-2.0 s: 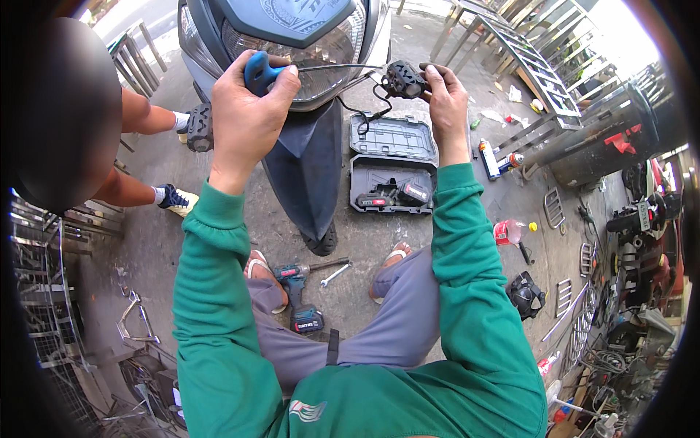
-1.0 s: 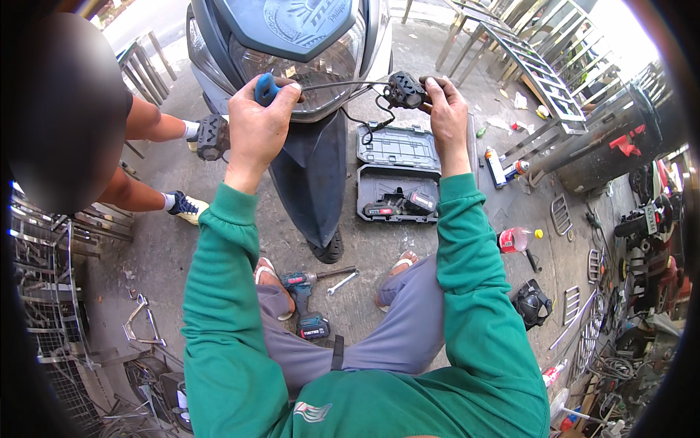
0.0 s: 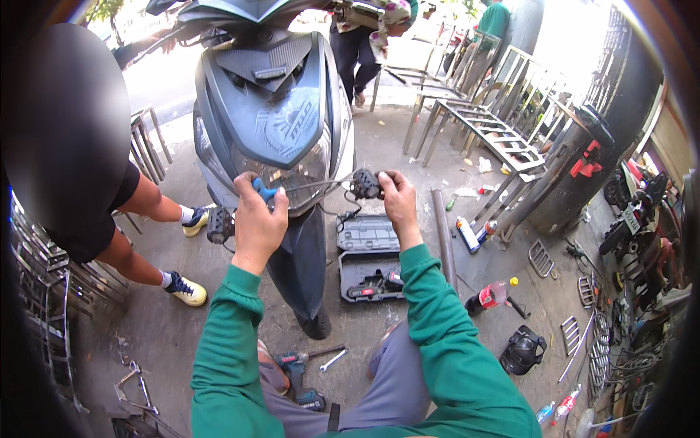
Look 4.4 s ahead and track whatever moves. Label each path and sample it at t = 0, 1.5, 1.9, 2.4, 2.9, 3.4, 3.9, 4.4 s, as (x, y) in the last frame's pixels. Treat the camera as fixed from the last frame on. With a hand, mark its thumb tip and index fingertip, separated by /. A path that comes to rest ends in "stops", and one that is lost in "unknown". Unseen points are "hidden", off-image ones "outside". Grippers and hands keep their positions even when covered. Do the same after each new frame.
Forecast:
blue T-handle hex key: (273, 192) (281, 190) (285, 207) (279, 190) (280, 187) (265, 185) (325, 294) (318, 277)
left hand: (279, 192)/(254, 176) (286, 213)/(272, 186) (289, 198)/(282, 189) (285, 189)/(276, 177) (268, 185)/(268, 170) (241, 208)/(236, 174) (301, 296)/(311, 271) (299, 285)/(303, 258)
right hand: (383, 174)/(380, 174) (356, 179)/(357, 177) (359, 186)/(357, 174) (356, 180)/(356, 173) (355, 180)/(355, 174) (367, 195)/(365, 188) (342, 284)/(342, 288) (338, 288)/(339, 285)

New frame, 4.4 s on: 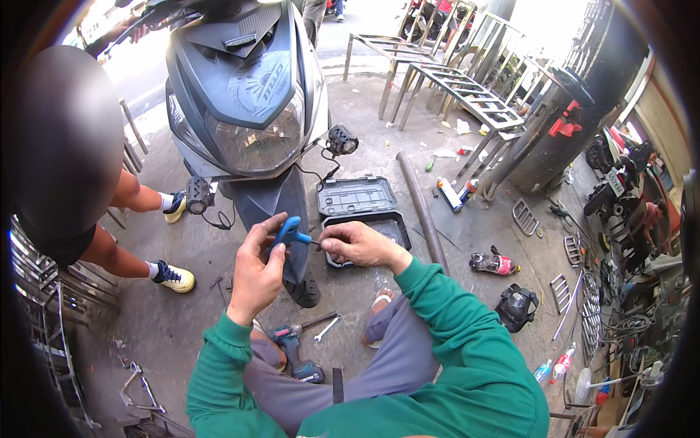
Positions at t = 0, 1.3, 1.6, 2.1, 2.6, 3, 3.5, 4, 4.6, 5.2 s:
blue T-handle hex key: (301, 237) (320, 136) (320, 134) (326, 123) (331, 136) (320, 138) (310, 142) (310, 141) (310, 141) (310, 148)
left hand: (282, 246)/(284, 217) (317, 146)/(310, 134) (323, 144)/(310, 131) (343, 143)/(328, 130) (344, 141)/(338, 137) (338, 138)/(335, 137) (318, 145)/(327, 145) (322, 143)/(330, 144) (295, 142)/(322, 135) (312, 145)/(322, 137)
right hand: (322, 246)/(323, 245) (334, 149)/(327, 128) (327, 136)/(317, 120) (337, 119)/(328, 115) (338, 133)/(325, 130) (329, 133)/(318, 132) (316, 133)/(307, 128) (313, 134)/(304, 129) (320, 150)/(307, 138) (335, 185)/(319, 163)

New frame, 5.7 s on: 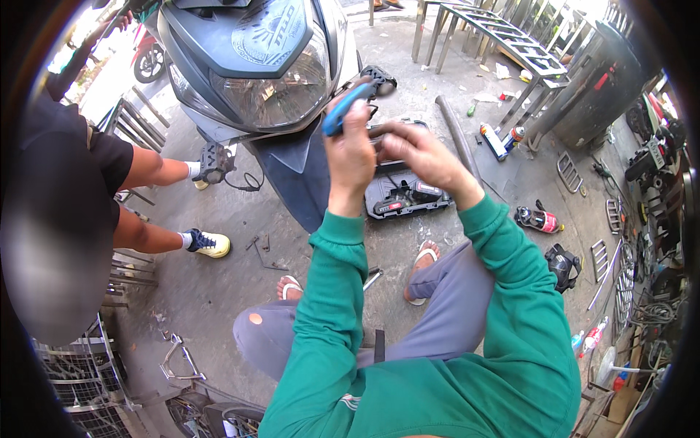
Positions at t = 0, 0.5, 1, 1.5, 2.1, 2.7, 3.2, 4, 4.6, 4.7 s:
blue T-handle hex key: (350, 104) (431, 117) (416, 115) (396, 46) (250, 103) (255, 108) (203, 128) (261, 123) (271, 119) (271, 119)
left hand: (359, 104)/(363, 89) (358, 75)/(349, 83) (352, 78)/(353, 84) (335, 80)/(337, 73) (258, 104)/(251, 98) (260, 111)/(254, 103) (206, 137)/(202, 133) (269, 122)/(258, 119) (282, 116)/(272, 115) (282, 116)/(272, 115)
right hand: (384, 139)/(374, 132) (431, 141)/(419, 151) (417, 138)/(405, 147) (400, 85)/(381, 82) (368, 70)/(357, 75) (351, 83)/(369, 86) (355, 88)/(373, 89) (360, 99)/(367, 78) (368, 86)/(362, 81) (368, 86)/(362, 82)

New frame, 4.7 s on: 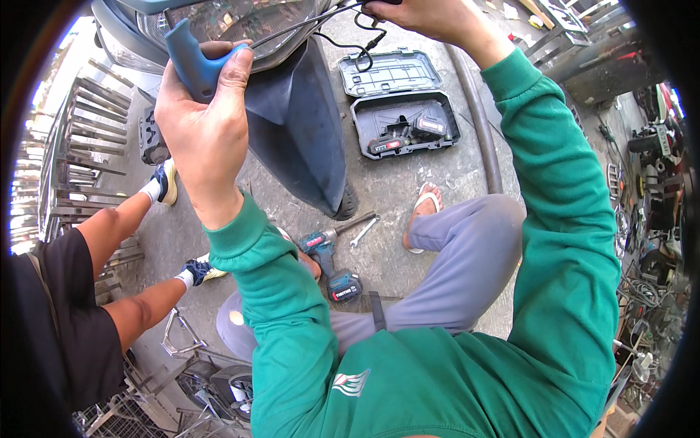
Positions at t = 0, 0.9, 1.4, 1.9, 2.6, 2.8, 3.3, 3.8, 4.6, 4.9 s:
blue T-handle hex key: (230, 55) (231, 58) (231, 77) (235, 62) (267, 93) (245, 86) (235, 60) (247, 45) (261, 30) (226, 57)
black auxiliary spotlight: (381, 5) outside (365, 4) (371, 2) stops
left hand: (245, 48)/(231, 49) (245, 62)/(258, 39) (220, 65)/(174, 29) (243, 94)/(243, 70) (203, 90)/(199, 63) (217, 62)/(183, 31) (229, 58)/(205, 18) (236, 67)/(263, 31) (210, 72)/(275, 8) (228, 92)/(217, 35)
right hand: (377, 3)/outside (387, 7)/outside (355, 7)/outside (358, 8)/outside (362, 9)/outside (362, 10)/outside (366, 7)/outside (363, 6)/outside (354, 12)/outside (355, 4)/outside

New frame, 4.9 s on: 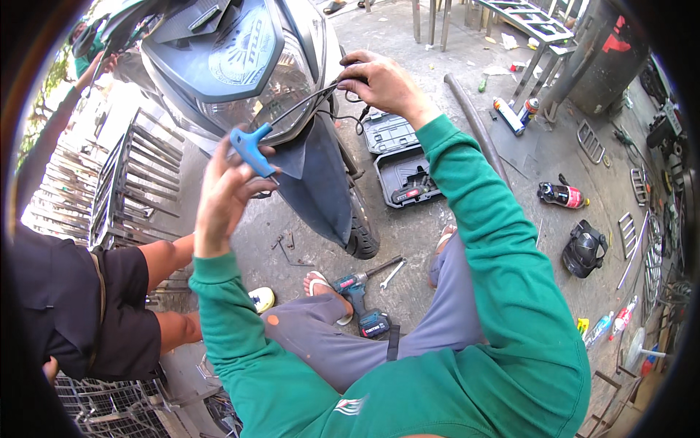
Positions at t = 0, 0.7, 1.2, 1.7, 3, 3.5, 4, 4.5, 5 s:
blue T-handle hex key: (258, 136) (269, 144) (252, 150) (262, 147) (269, 147) (273, 153) (270, 149) (262, 148) (273, 148)
left hand: (261, 159)/(251, 120) (281, 158)/(277, 135) (252, 158)/(259, 136) (241, 162)/(262, 133) (243, 149)/(264, 140) (249, 154)/(268, 147) (243, 151)/(262, 142) (248, 145)/(263, 139) (253, 147)/(265, 148)
right hand: (342, 85)/(342, 77) (344, 86)/(341, 79) (336, 97)/(330, 86) (337, 94)/(333, 84) (351, 85)/(346, 76) (350, 86)/(344, 69) (348, 85)/(345, 72) (345, 87)/(342, 79) (350, 88)/(344, 67)

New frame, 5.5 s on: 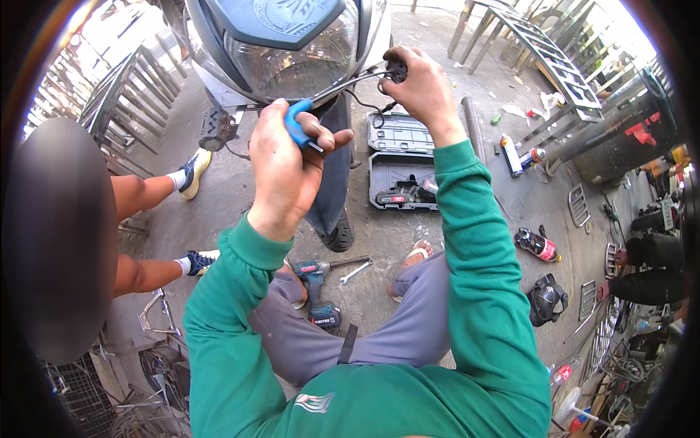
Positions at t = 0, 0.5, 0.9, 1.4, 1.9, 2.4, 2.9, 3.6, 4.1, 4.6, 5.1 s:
blue T-handle hex key: (299, 109) (289, 104) (288, 107) (287, 110) (287, 112) (282, 108) (285, 108) (280, 100) (283, 107) (290, 106) (289, 108)
left hand: (277, 101)/(296, 109) (284, 101)/(285, 98) (299, 115)/(297, 98) (289, 134)/(279, 119) (277, 127)/(277, 107) (268, 122)/(274, 102) (288, 120)/(284, 97) (259, 94)/(274, 93) (269, 104)/(278, 103) (280, 107)/(286, 99) (288, 115)/(289, 103)
right hand: (385, 79)/(388, 56) (388, 78)/(387, 58) (384, 89)/(397, 57) (383, 85)/(397, 56) (387, 82)/(399, 56) (386, 84)/(397, 55) (387, 77)/(383, 69) (388, 76)/(388, 68) (389, 76)/(391, 58) (389, 80)/(398, 50) (416, 61)/(399, 52)

